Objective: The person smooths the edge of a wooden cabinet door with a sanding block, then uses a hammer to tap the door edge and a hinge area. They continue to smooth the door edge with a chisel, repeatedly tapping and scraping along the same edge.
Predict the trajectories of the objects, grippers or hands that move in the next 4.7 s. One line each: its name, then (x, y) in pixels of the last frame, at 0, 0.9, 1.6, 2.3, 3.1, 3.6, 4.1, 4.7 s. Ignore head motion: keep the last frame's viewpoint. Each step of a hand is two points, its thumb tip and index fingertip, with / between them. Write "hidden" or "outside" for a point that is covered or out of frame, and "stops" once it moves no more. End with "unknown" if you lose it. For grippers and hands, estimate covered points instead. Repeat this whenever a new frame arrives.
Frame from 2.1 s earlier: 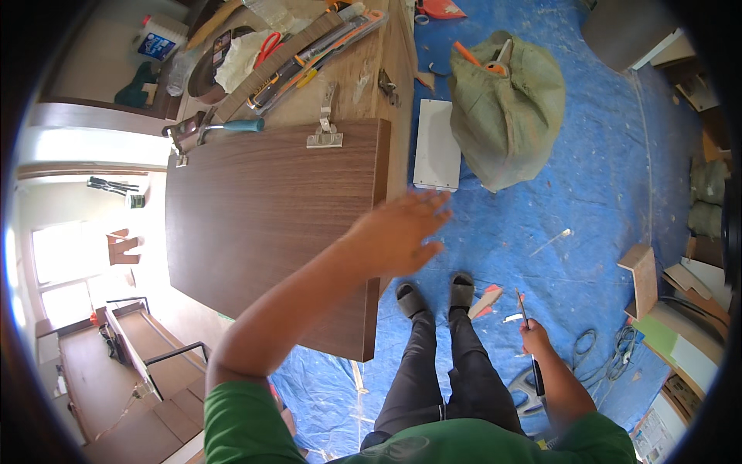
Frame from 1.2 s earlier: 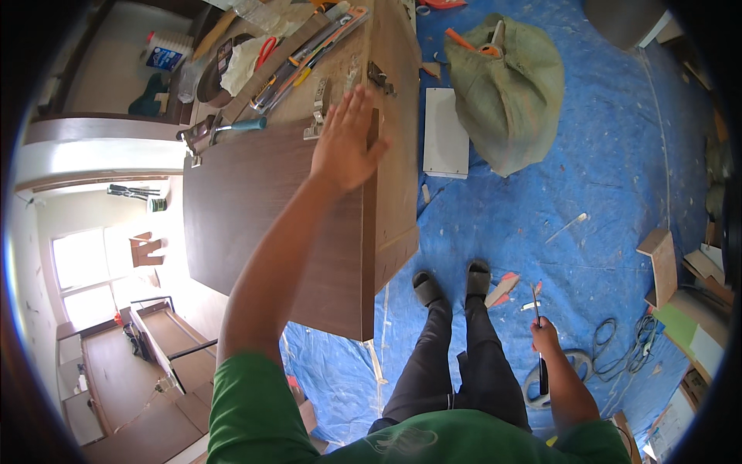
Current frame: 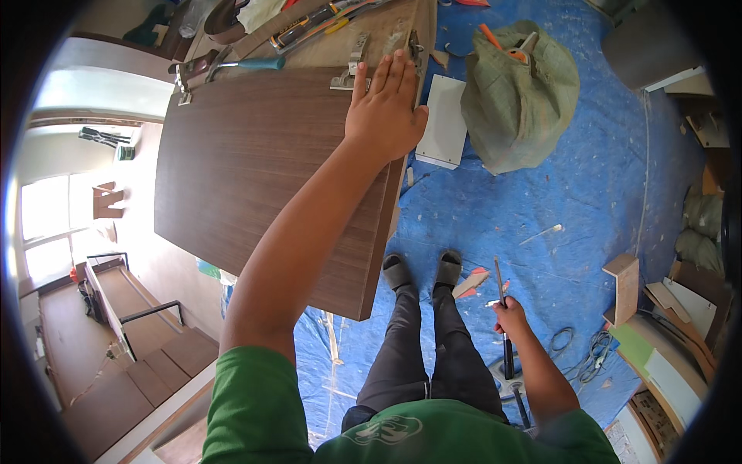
flat metal file with black handle: (504, 316) (483, 121) (467, 101) (494, 86) (512, 154) (466, 107) (455, 95) (456, 120)
left hand: (420, 107)/(406, 60) (406, 158)/(421, 121) (409, 159)/(418, 121) (409, 150)/(409, 105) (411, 213)/(408, 209) (264, 126)/(243, 106) (264, 129)/(247, 106) (267, 131)/(247, 108)
right hand: (494, 304)/(496, 309) (492, 144)/(487, 115) (472, 111)/(456, 82) (483, 84)/(462, 71) (506, 163)/(500, 128) (458, 106)/(442, 76) (447, 93)/(428, 63) (453, 121)/(435, 88)

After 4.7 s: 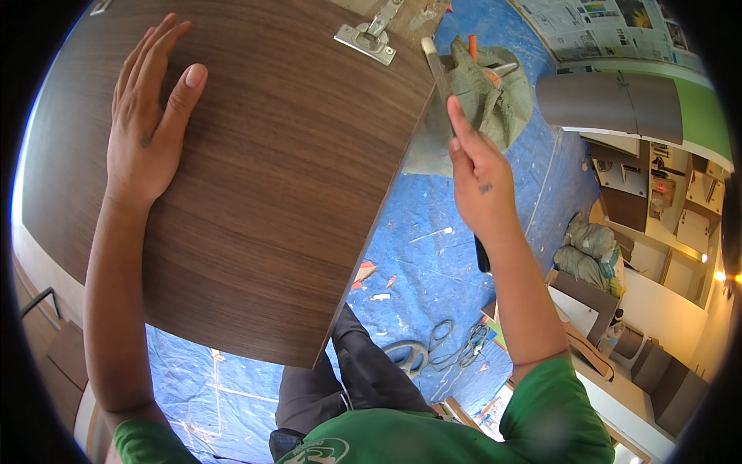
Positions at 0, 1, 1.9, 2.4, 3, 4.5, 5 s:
flat metal file with black handle: (460, 139) (467, 119) (464, 127) (447, 173) (457, 122) (440, 153) (439, 268)
left hand: (202, 72)/(181, 25) (207, 75)/(184, 23) (205, 75)/(183, 22) (204, 79)/(182, 25) (206, 71)/(184, 17) (198, 76)/(182, 23) (346, 225)/(350, 130)
right hand: (453, 138)/(451, 94) (455, 120)/(454, 73) (450, 131)/(448, 79) (440, 173)/(437, 128) (444, 127)/(442, 74) (433, 152)/(432, 107) (435, 264)/(443, 238)

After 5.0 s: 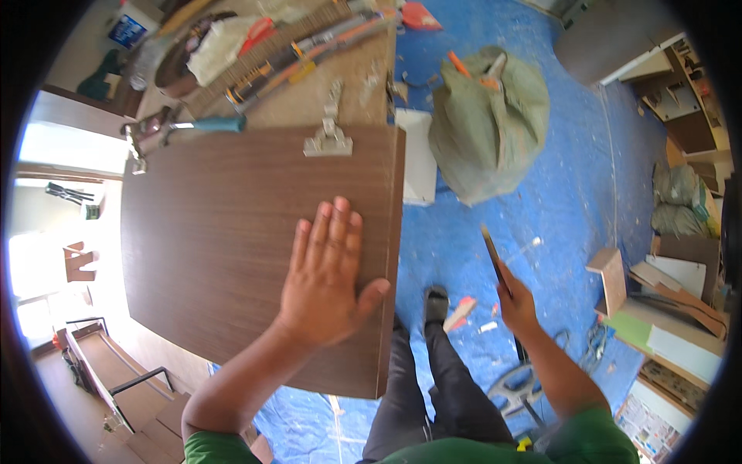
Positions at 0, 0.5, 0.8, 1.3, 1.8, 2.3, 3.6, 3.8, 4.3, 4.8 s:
flat metal file with black handle: (506, 290) (521, 346) (513, 333) (517, 342) (523, 346) (543, 339) (628, 358) (618, 369) (641, 328) (576, 369)
left hand: (378, 283)/(351, 213) (428, 167)/(409, 116) (479, 227)/(481, 168) (394, 113)/(379, 72) (406, 275)/(399, 225) (485, 360)/(500, 309) (518, 303)/(503, 265) (642, 301)/(617, 281) (544, 317)/(530, 267) (405, 165)/(392, 117)
right hand: (501, 287)/(501, 260) (516, 334)/(517, 317) (509, 329)/(510, 311) (514, 332)/(515, 315) (516, 334)/(518, 319) (536, 343)/(533, 347) (618, 382)/(614, 376) (610, 392)/(608, 392) (624, 356)/(621, 357) (571, 376)/(572, 380)

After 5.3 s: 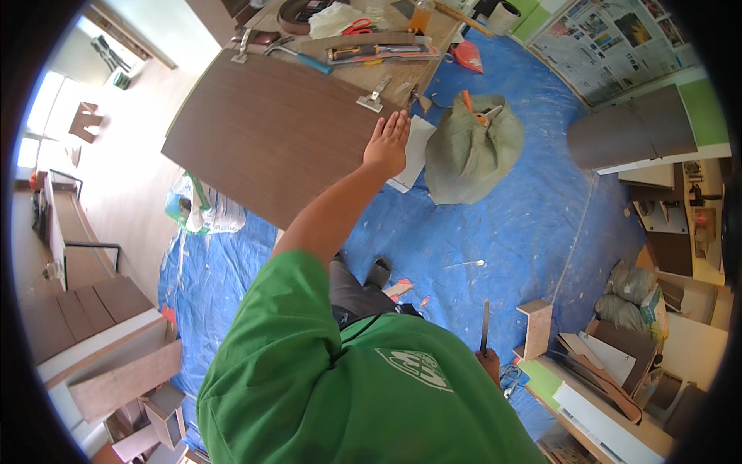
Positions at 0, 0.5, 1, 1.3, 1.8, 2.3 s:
flat metal file with black handle: (483, 346) (478, 287) (448, 229) (415, 213) (394, 223) (383, 204)
left hand: (398, 145)/(406, 118) (313, 293)/(314, 262) (271, 323)/(255, 293) (287, 197)/(274, 170) (318, 146)/(303, 120) unknown
right hand: (477, 351)/(479, 356) (473, 290)/(474, 297) (441, 229)/(438, 231) (408, 213)/(412, 193) (394, 233)/(392, 210) (384, 216)/(378, 192)

